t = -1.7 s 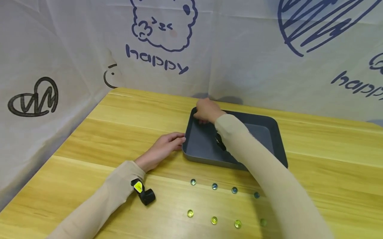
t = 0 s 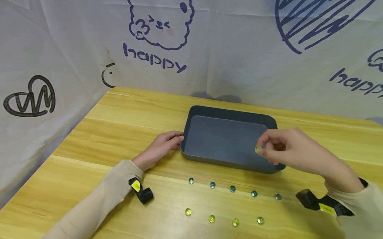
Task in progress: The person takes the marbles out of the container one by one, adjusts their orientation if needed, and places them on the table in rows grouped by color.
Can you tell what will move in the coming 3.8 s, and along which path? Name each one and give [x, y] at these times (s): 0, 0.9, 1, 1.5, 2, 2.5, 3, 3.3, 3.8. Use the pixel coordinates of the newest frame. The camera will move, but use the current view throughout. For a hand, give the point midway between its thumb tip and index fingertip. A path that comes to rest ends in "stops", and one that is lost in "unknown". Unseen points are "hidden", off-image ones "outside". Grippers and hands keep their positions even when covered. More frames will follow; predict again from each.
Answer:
yellow glass marble: [258, 149] [274, 190] [277, 194] [281, 211] [283, 223] [284, 229] [283, 228] [283, 228] hidden
right hand: [253, 150] [271, 187] [273, 190] [277, 206] [280, 218] [280, 226] [279, 223] [278, 222] unknown

